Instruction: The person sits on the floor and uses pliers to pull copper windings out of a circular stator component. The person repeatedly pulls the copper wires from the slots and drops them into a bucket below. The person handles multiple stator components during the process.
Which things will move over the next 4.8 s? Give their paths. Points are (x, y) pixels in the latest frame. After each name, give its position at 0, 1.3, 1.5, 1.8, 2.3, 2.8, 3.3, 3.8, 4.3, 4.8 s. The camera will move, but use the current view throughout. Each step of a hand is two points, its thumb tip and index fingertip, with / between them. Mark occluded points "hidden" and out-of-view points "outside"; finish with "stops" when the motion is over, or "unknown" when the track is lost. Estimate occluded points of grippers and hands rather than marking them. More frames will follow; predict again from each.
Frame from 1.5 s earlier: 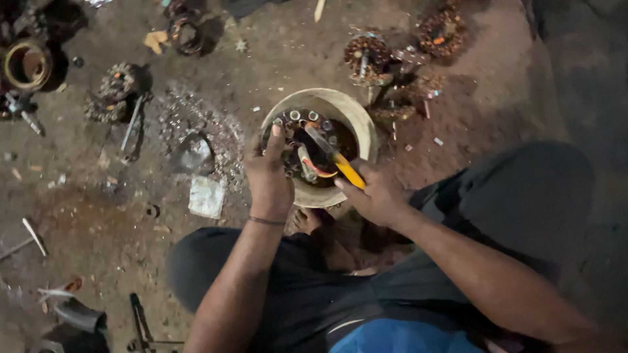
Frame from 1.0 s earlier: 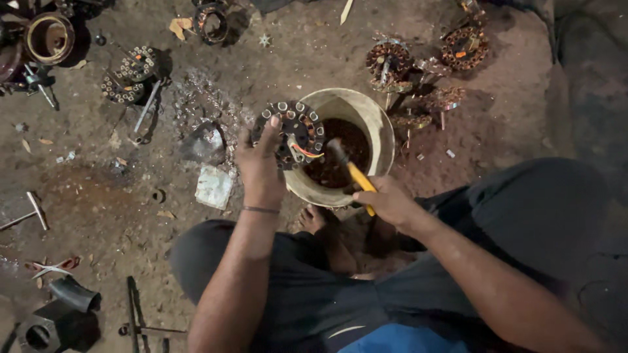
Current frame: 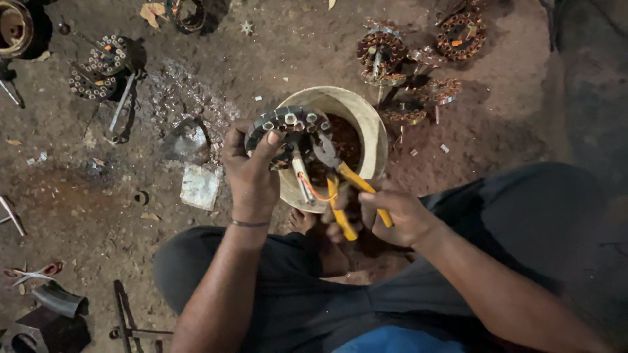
round metal stator with shaft: (289, 136) (277, 134) (293, 137) (291, 140) (300, 146) (282, 134) (292, 145) (303, 147) (276, 133) (328, 163)
yellow-handled pliers: (341, 178) (343, 179) (338, 180) (342, 178) (341, 159) (348, 175) (341, 181) (349, 165) (349, 169) (370, 152)
left hand: (276, 136)/(263, 134) (260, 126)/(254, 123) (273, 138)/(270, 128) (273, 141)/(266, 129) (286, 132)/(288, 122) (263, 125)/(269, 122) (268, 140)/(276, 115) (289, 154)/(293, 129) (264, 132)/(263, 118) (320, 150)/(317, 138)
right hand: (367, 199)/(342, 202) (363, 213)/(337, 200) (365, 213)/(326, 199) (364, 200)/(349, 207) (350, 182)/(356, 163) (353, 202)/(347, 201) (367, 206)/(336, 205) (354, 188)/(361, 172) (347, 194)/(348, 196) (357, 172)/(352, 166)

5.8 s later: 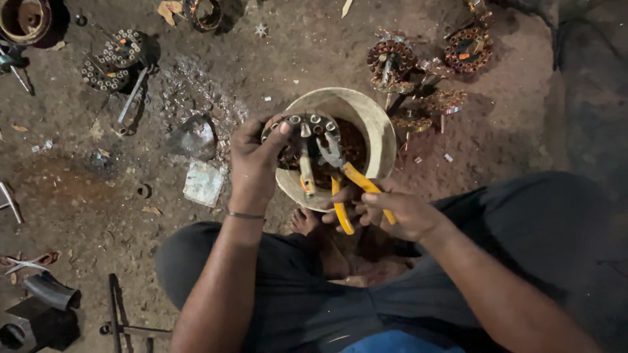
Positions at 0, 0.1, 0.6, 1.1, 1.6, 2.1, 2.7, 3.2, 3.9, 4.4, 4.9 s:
round metal stator with shaft: (300, 140) (302, 140) (307, 143) (287, 136) (303, 135) (287, 128) (274, 123) (299, 135) (285, 127) (297, 132) (311, 139)
yellow-handled pliers: (345, 177) (348, 177) (347, 164) (347, 167) (347, 165) (343, 171) (346, 172) (347, 174) (341, 177) (342, 176) (353, 165)
left hand: (286, 127)/(285, 118) (290, 129)/(286, 118) (282, 118)/(286, 121) (272, 115)/(271, 116) (304, 129)/(291, 125) (266, 105)/(266, 106) (249, 103)/(253, 110) (278, 120)/(275, 120) (260, 107)/(261, 120) (264, 116)/(270, 118) (302, 134)/(288, 122)
right hand: (367, 196)/(340, 187) (371, 191)/(346, 193) (351, 187)/(362, 172) (353, 196)/(345, 192) (350, 192)/(355, 197) (348, 203)/(361, 204) (359, 201)/(341, 192) (357, 191)/(344, 205) (349, 206)/(338, 197) (365, 191)/(338, 201) (355, 188)/(364, 174)

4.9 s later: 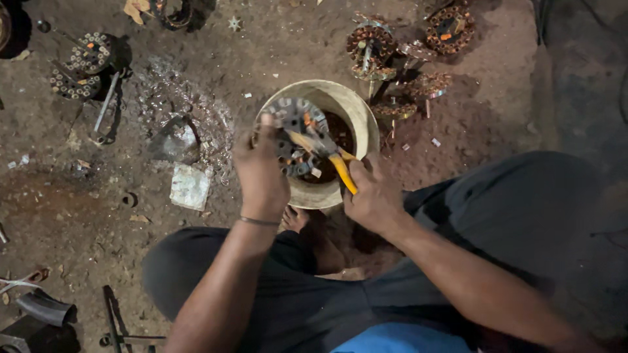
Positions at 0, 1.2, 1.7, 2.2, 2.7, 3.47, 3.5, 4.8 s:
round metal stator with shaft: (291, 136) (269, 128) (268, 127) (286, 113) (320, 148) (276, 127) (276, 127) (274, 132)
yellow-handled pliers: (337, 160) (329, 159) (330, 161) (342, 143) (381, 115) (332, 173) stops
left hand: (282, 131)/(267, 120) (229, 113)/(248, 119) (225, 112)/(248, 121) (253, 124)/(274, 101) (320, 151)/(314, 128) (242, 137)/(262, 104) (241, 137)/(263, 105) (247, 126)/(256, 118)
right hand: (341, 183)/(349, 168) (339, 193)/(330, 178) (339, 194)/(324, 181) (336, 175)/(331, 166) (365, 152)/(366, 140) (354, 190)/(326, 192) (355, 188)/(328, 192) (350, 196)/(322, 191)

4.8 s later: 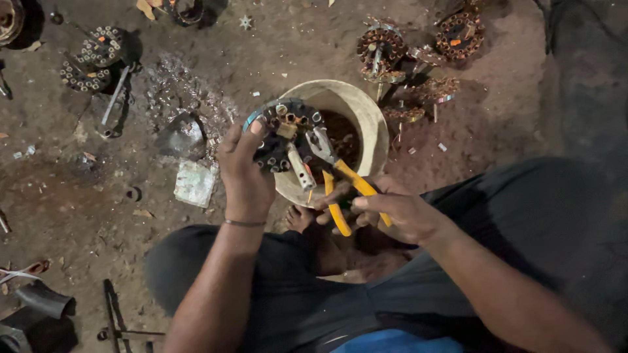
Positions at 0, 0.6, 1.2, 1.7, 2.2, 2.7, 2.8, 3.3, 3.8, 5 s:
round metal stator with shaft: (285, 134) (286, 136) (290, 142) (302, 146) (271, 137) (288, 142) (290, 142) (293, 143) (273, 139) (299, 149)
left hand: (258, 127)/(268, 119) (259, 134)/(264, 124) (267, 138)/(270, 126) (281, 122)/(288, 123) (253, 116)/(256, 117) (277, 130)/(276, 129) (282, 135)/(281, 131) (281, 129)/(277, 125) (245, 113)/(254, 127) (279, 122)/(283, 133)
right hand: (358, 203)/(330, 196) (365, 199)/(335, 203) (370, 198)/(338, 207) (348, 189)/(355, 173) (347, 204)/(343, 199) (356, 214)/(332, 206) (357, 209)/(334, 205) (338, 207)/(334, 199) (343, 199)/(346, 200) (353, 198)/(351, 177)

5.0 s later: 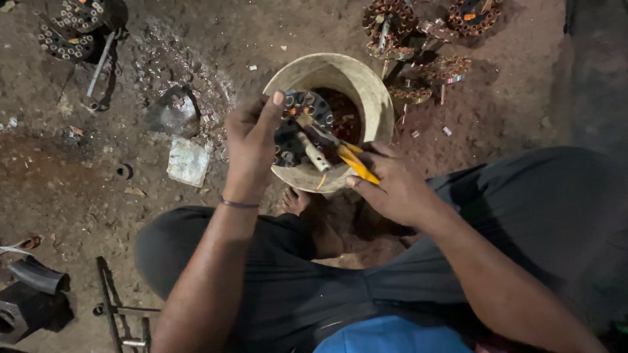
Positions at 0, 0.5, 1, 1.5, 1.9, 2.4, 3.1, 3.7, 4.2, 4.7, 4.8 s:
round metal stator with shaft: (296, 127) (305, 128) (305, 135) (294, 128) (302, 128) (317, 138) (285, 119) (298, 128) (306, 129) stops
yellow-handled pliers: (346, 154) (347, 168) (333, 188) (354, 148) (353, 143) (350, 159) (348, 155) (346, 156) (343, 179) (335, 187) (336, 187)
left hand: (276, 99)/(280, 111) (277, 100)/(282, 107) (253, 106)/(284, 93) (277, 95)/(279, 114) (306, 107)/(289, 107) (335, 127)/(315, 131) (256, 93)/(261, 110) (270, 97)/(277, 108) (273, 111)/(278, 102) (257, 106)/(292, 90) (259, 109)/(294, 92)
right hand: (352, 181)/(351, 158) (350, 194)/(344, 191) (344, 213)/(337, 215) (367, 176)/(367, 156) (369, 182)/(364, 145) (360, 188)/(370, 176) (357, 182)/(360, 165) (350, 182)/(354, 163) (353, 209)/(353, 215) (358, 220)/(359, 234) (353, 219)/(356, 233)

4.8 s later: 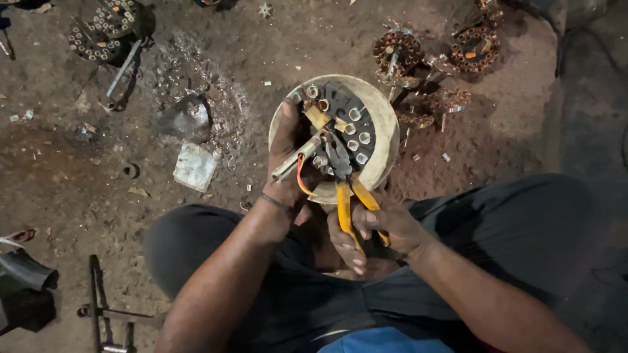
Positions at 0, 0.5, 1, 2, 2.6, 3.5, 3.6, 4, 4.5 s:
round metal stator with shaft: (329, 127) (320, 120) (329, 134) (330, 142) (318, 120) (322, 123) (317, 124) (308, 113) (314, 125)
yellow-handled pliers: (350, 185) (358, 159) (350, 195) (348, 208) (359, 166) (350, 179) (355, 173) (389, 139) (587, 152)
left hand: (285, 104)/(318, 93) (307, 105)/(301, 103) (287, 105)/(310, 99) (283, 101)/(311, 92) (322, 109)/(308, 103) (301, 115)/(312, 98) (307, 117)/(302, 98) (306, 105)/(298, 99) (307, 107)/(303, 104)
right hand: (366, 216)/(365, 232) (352, 183)/(362, 169) (359, 231)/(363, 238) (364, 236)/(341, 219) (355, 190)/(363, 186) (352, 209)/(338, 210) (348, 196)/(344, 196) (376, 167)/(385, 155) (399, 164)/(412, 123)

